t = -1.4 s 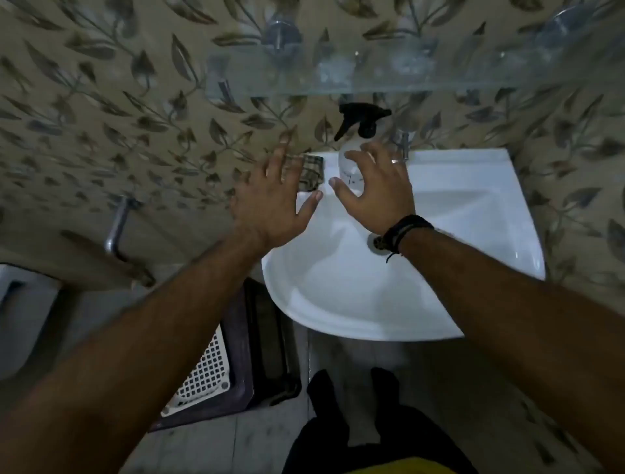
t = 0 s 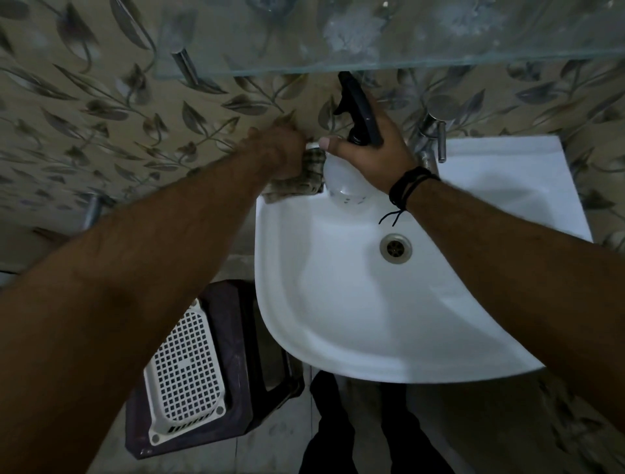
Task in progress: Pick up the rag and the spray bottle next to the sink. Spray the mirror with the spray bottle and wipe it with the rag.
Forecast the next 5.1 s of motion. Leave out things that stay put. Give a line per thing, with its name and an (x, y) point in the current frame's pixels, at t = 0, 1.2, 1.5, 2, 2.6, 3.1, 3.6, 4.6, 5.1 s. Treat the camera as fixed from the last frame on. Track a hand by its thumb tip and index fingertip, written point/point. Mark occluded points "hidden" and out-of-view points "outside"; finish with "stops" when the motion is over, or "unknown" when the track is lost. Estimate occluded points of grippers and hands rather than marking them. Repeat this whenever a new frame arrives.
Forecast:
checkered rag: (298, 176) (319, 228) (324, 177) hidden hidden hidden hidden hidden hidden
white spray bottle with black trigger: (352, 156) (386, 220) (427, 194) hidden hidden hidden hidden hidden hidden
left hand: (296, 166)/(296, 153) (329, 219)/(341, 218) (345, 152)/(362, 154) unknown
right hand: (321, 142)/(339, 85) (350, 164)/(351, 150) (390, 97)/(390, 96) unknown

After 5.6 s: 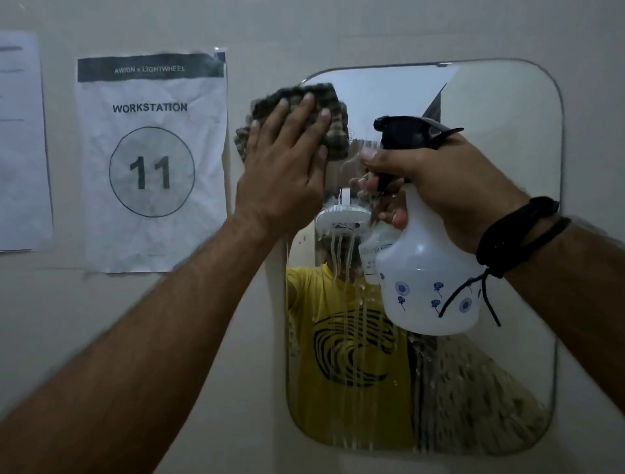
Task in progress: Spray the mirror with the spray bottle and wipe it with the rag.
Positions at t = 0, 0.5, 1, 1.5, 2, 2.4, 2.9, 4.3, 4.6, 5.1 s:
checkered rag: (294, 124) (290, 125) (294, 136) (295, 202) (308, 186) (306, 189) (299, 229) (306, 303) (307, 405) (303, 361)
white spray bottle with black trigger: (425, 235) (430, 251) (433, 257) (434, 275) (438, 279) (437, 297) (432, 312) (428, 362) (436, 386) (447, 460)
left hand: (321, 150)/(323, 112) (314, 150)/(319, 112) (319, 164)/(321, 124) (323, 224)/(316, 185) (327, 202)/(295, 164) (319, 217)/(297, 176) (320, 254)/(314, 215) (322, 336)/(317, 290) (321, 442)/(325, 393) (321, 393)/(318, 349)
right hand: (367, 154)/(370, 169) (364, 178)/(368, 196) (371, 184)/(371, 194) (371, 200)/(371, 207) (372, 203)/(373, 203) (370, 222)/(368, 222) (368, 233)/(365, 234) (362, 289)/(364, 282) (368, 310)/(369, 308) (380, 369)/(377, 354)

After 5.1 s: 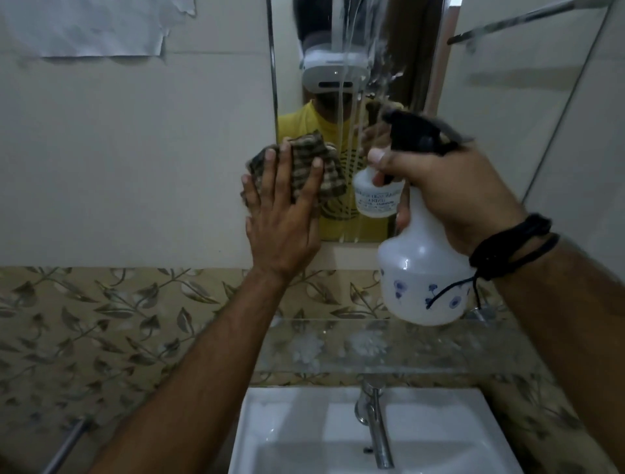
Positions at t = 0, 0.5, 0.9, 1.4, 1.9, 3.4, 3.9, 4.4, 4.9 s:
checkered rag: (295, 169) (299, 190) (304, 213) (319, 190) (338, 171) (347, 85) (349, 110) (359, 53) outside
white spray bottle with black trigger: (425, 225) (418, 289) (419, 296) (436, 282) (449, 290) (479, 211) (498, 149) (505, 113) (531, 39)
left hand: (313, 200)/(310, 156) (316, 219)/(313, 176) (320, 239)/(320, 198) (335, 220)/(340, 176) (357, 202)/(364, 158) (377, 120)/(379, 61) (374, 149)/(381, 95) (386, 95)/(394, 30) outside
right hand: (374, 152)/(373, 144) (371, 221)/(373, 226) (375, 229)/(376, 234) (396, 214)/(398, 221) (400, 220)/(408, 220) (434, 133)/(437, 157) (450, 54)/(440, 61) (454, 9)/(446, 32) outside

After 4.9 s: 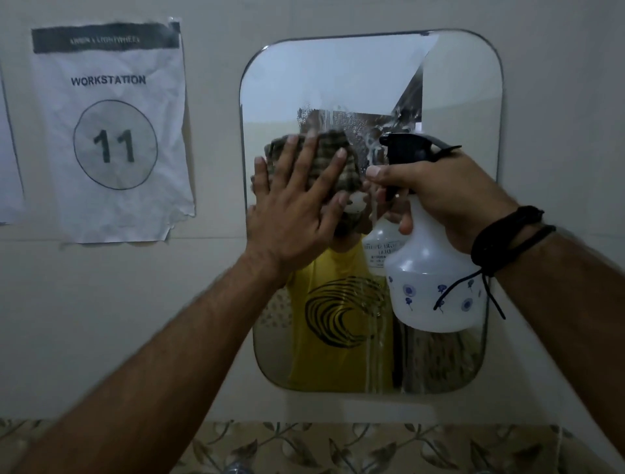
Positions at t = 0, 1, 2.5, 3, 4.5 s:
checkered rag: (310, 163) (306, 130) (357, 74) (365, 124) (386, 103)
white spray bottle with black trigger: (431, 239) (447, 240) (487, 198) (499, 208) (505, 240)
left hand: (340, 198)/(336, 153) (336, 156)/(334, 113) (382, 93)/(387, 54) (388, 148)/(394, 106) (413, 133)/(414, 91)
right hand: (372, 174)/(375, 182) (390, 169)/(390, 178) (425, 127)/(427, 136) (430, 139)/(435, 152) (444, 174)/(441, 190)

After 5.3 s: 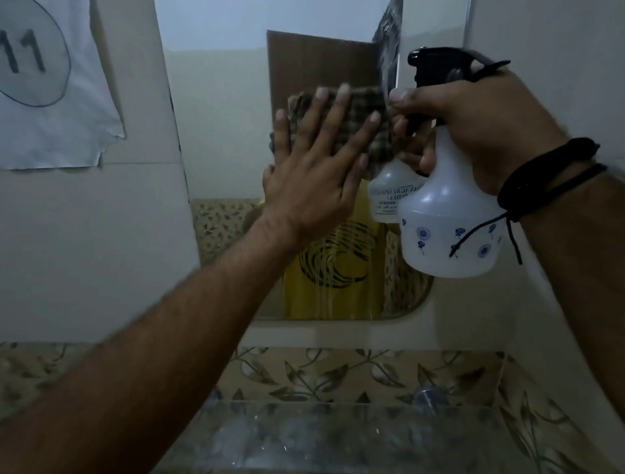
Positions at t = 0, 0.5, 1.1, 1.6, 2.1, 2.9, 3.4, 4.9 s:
checkered rag: (335, 128) (338, 110) (339, 181) (343, 218) (342, 242) (343, 316) (387, 306) (375, 177)
white spray bottle with black trigger: (450, 171) (462, 202) (455, 286) (447, 317) (451, 328) (454, 385) (481, 407) (521, 281)
left hand: (362, 161)/(368, 113) (365, 143)/(372, 95) (364, 215)/(369, 169) (368, 252)/(372, 208) (365, 276)/(373, 234) (345, 346)/(370, 313) (390, 338)/(421, 304) (400, 214)/(405, 164)
right hand: (395, 95)/(396, 110) (402, 130)/(403, 139) (398, 211)/(398, 211) (396, 243)/(397, 244) (398, 256)/(397, 249) (404, 304)/(407, 309) (432, 322)/(441, 332) (454, 186)/(462, 185)

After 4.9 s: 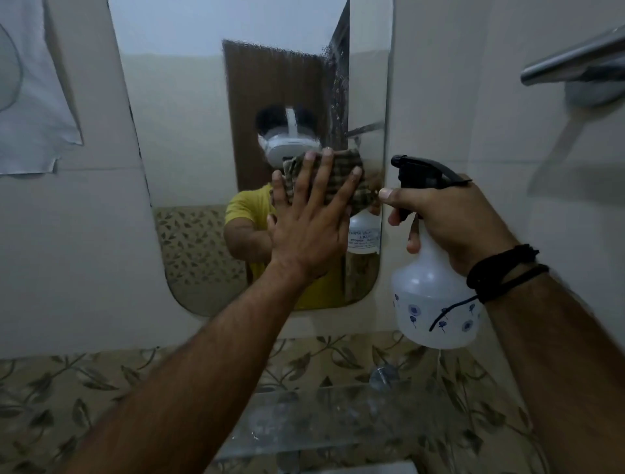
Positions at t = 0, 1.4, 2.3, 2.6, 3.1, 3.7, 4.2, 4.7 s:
checkered rag: (324, 180) (334, 88) outside (361, 109) (360, 131) (358, 205) (336, 291) (263, 306)
white spray bottle with black trigger: (434, 258) (427, 236) (434, 239) (440, 238) (444, 240) (441, 244) (409, 262) (339, 267)
left hand: (347, 211)/(349, 168) (364, 121)/(366, 69) (386, 35)/outside (379, 147)/(393, 114) (381, 170)/(390, 143) (373, 243)/(387, 217) (337, 327)/(366, 306) (261, 327)/(291, 316)
right hand: (382, 185)/(387, 184) (381, 161)/(382, 174) (390, 164)/(391, 177) (399, 159)/(401, 176) (409, 167)/(408, 179) (402, 173)/(402, 181) (370, 196)/(371, 203) (301, 204)/(298, 210)

